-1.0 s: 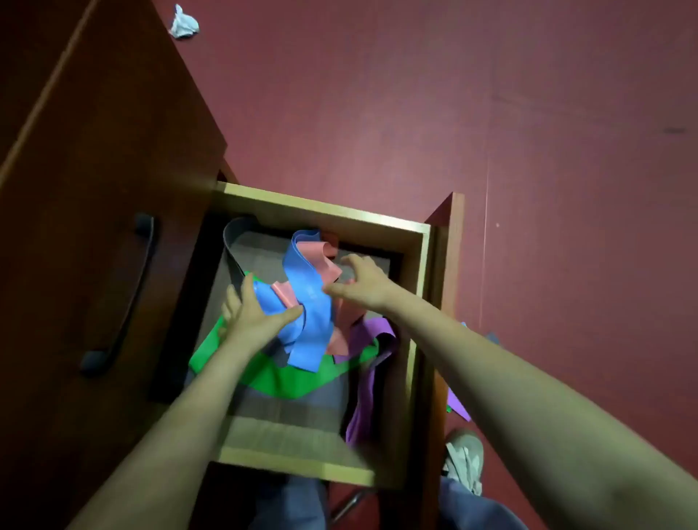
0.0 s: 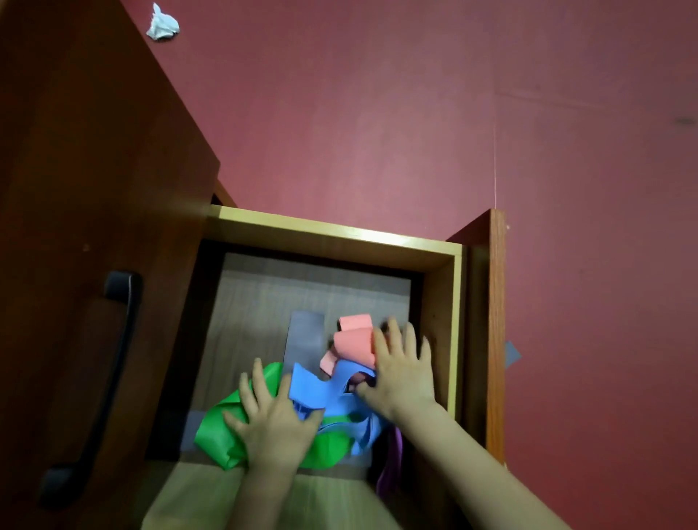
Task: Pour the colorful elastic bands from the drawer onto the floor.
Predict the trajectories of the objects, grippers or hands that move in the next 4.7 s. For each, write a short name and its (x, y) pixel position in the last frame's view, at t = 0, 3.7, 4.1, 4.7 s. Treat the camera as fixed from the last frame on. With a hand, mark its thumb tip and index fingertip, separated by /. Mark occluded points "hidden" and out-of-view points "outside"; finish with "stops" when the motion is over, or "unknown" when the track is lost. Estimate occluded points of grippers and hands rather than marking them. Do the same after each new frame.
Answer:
bunch of colorful elastic bands: (325, 402) (495, 372) (529, 410) (481, 396)
gray elastic bands: (305, 337) (446, 280) (476, 348) (428, 401)
left hand: (319, 403)/(293, 371) (510, 353)/(485, 356) (585, 402)/(563, 401) (495, 427)/(479, 422)
right hand: (348, 381)/(377, 327) outside/(666, 428) (650, 448)/(648, 441) (628, 416)/(620, 414)

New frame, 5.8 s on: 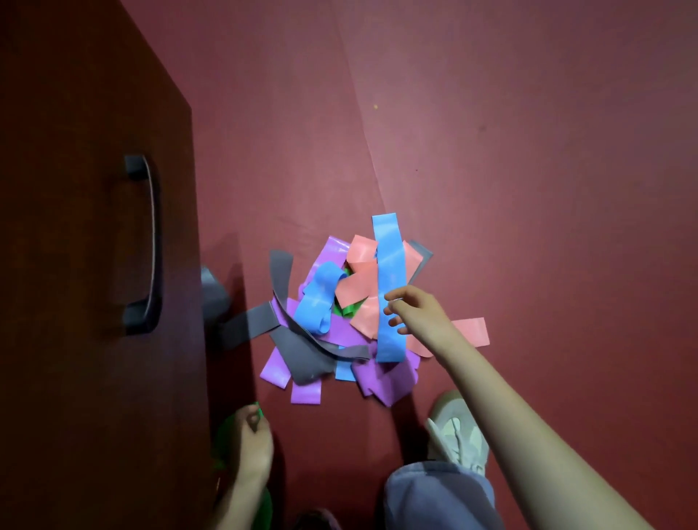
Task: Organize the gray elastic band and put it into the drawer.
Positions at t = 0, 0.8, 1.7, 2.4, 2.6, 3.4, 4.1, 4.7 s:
gray elastic bands: (300, 348) (288, 337) (302, 377) (281, 375) (284, 368) (304, 343) (319, 338) (316, 333)
left hand: (265, 413)/(264, 409) (339, 367)/(335, 365) (301, 364)/(312, 360) (267, 348)/(275, 338) (270, 336)/(274, 326) (297, 318)/(311, 315) (309, 307)/(342, 318) (301, 307)/(324, 304)
right hand: (396, 305)/(384, 299) (359, 354)/(356, 354) (327, 321)/(316, 317) (288, 335)/(290, 326) (286, 331)/(284, 314) (333, 327)/(328, 330) (313, 318)/(319, 291) (313, 307)/(332, 303)

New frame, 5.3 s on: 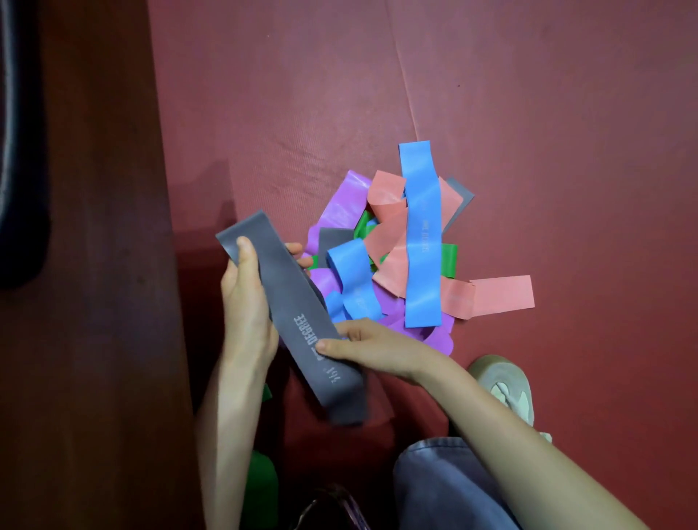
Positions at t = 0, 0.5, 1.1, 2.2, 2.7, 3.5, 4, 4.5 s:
gray elastic bands: (294, 311) (299, 309) (309, 310) (320, 294) (304, 282) (293, 297) (302, 286) (284, 289)
left hand: (243, 232)/(285, 241) (280, 250)/(307, 256) (283, 248)/(314, 253) (309, 241)/(344, 252) (274, 232)/(300, 226) (257, 220)/(283, 216) (272, 224)/(303, 228) (252, 230)/(281, 241)
right hand: (312, 346)/(303, 353) (344, 227)/(339, 223) (339, 228)/(338, 233) (322, 230)/(335, 220) (301, 294)/(307, 290) (320, 374)/(351, 384) (351, 353)/(355, 338) (339, 299)/(331, 289)

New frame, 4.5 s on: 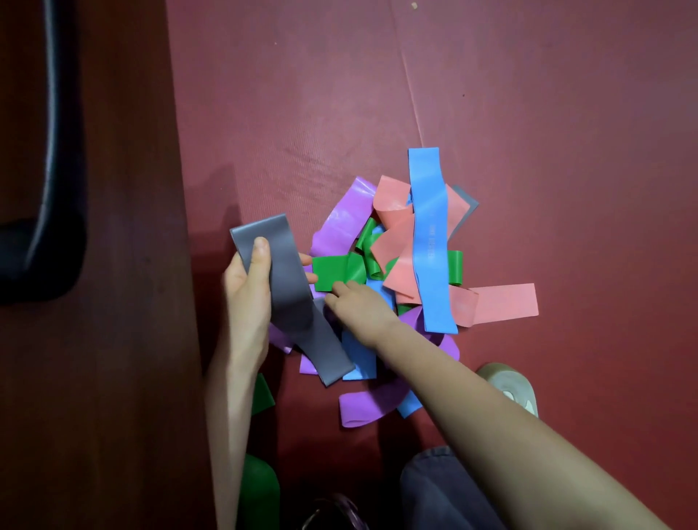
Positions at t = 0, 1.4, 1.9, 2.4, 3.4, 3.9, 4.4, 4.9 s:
gray elastic bands: (292, 295) (318, 312) (321, 303) (289, 299) (313, 334) (289, 355) (258, 316) (291, 311)
right hand: (344, 305)/(336, 295) (328, 283)/(320, 274) (324, 278)/(324, 256) (328, 332)/(322, 309) (305, 379)/(294, 358) (295, 420)/(293, 402) (294, 330)/(291, 341) (351, 344)/(338, 306)

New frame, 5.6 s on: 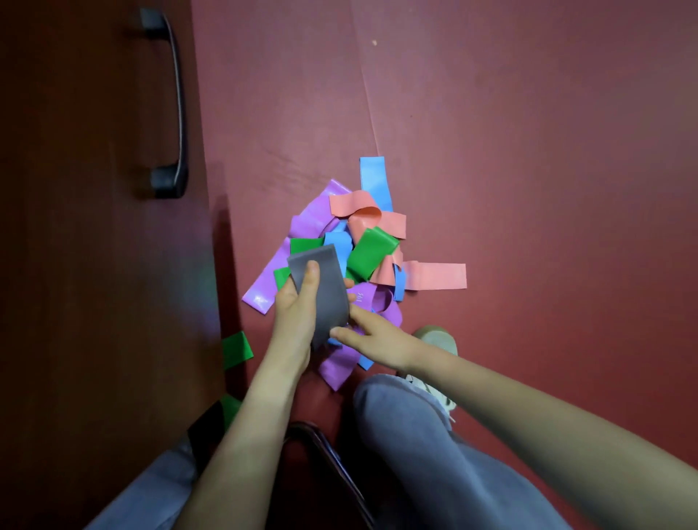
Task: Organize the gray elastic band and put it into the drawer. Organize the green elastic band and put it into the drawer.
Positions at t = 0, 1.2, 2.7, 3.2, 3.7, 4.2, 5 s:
gray elastic bands: (327, 293) hidden hidden outside stops

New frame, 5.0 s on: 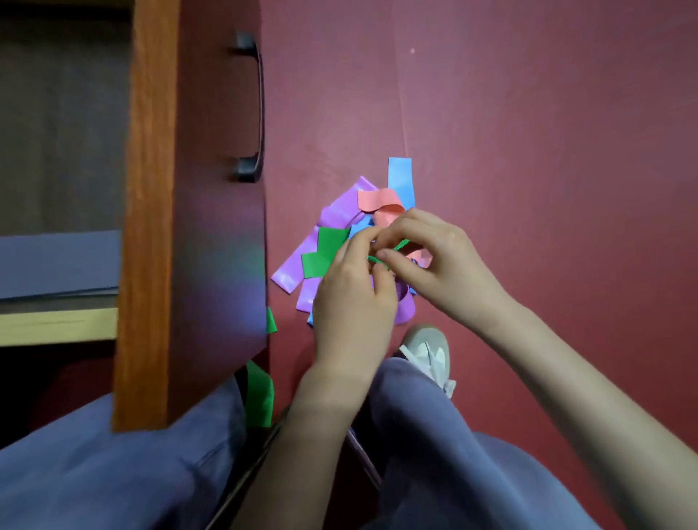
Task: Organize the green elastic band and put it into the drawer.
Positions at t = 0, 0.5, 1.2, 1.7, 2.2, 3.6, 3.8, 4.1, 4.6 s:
green elastic band: (258, 388) (258, 388) (258, 388) (301, 320) (348, 251) hidden hidden (350, 245) (349, 235)
green elastic band: (330, 243) (330, 243) (330, 243) (330, 243) (330, 243) (322, 236) (331, 257) (337, 261) (329, 249)
left hand: (378, 266)/(389, 233) (329, 289)/(337, 273) (257, 327)/(261, 297) (274, 321)/(270, 319) (322, 259)/(329, 259) unknown
right hand: (383, 250)/(375, 250) (341, 275)/(338, 274) (352, 292)/(343, 289) (343, 296)/(335, 295) (350, 271)/(340, 264) (335, 236)/(334, 216) (336, 244)/(340, 244) (344, 241)/(346, 240) (324, 263)/(328, 261)

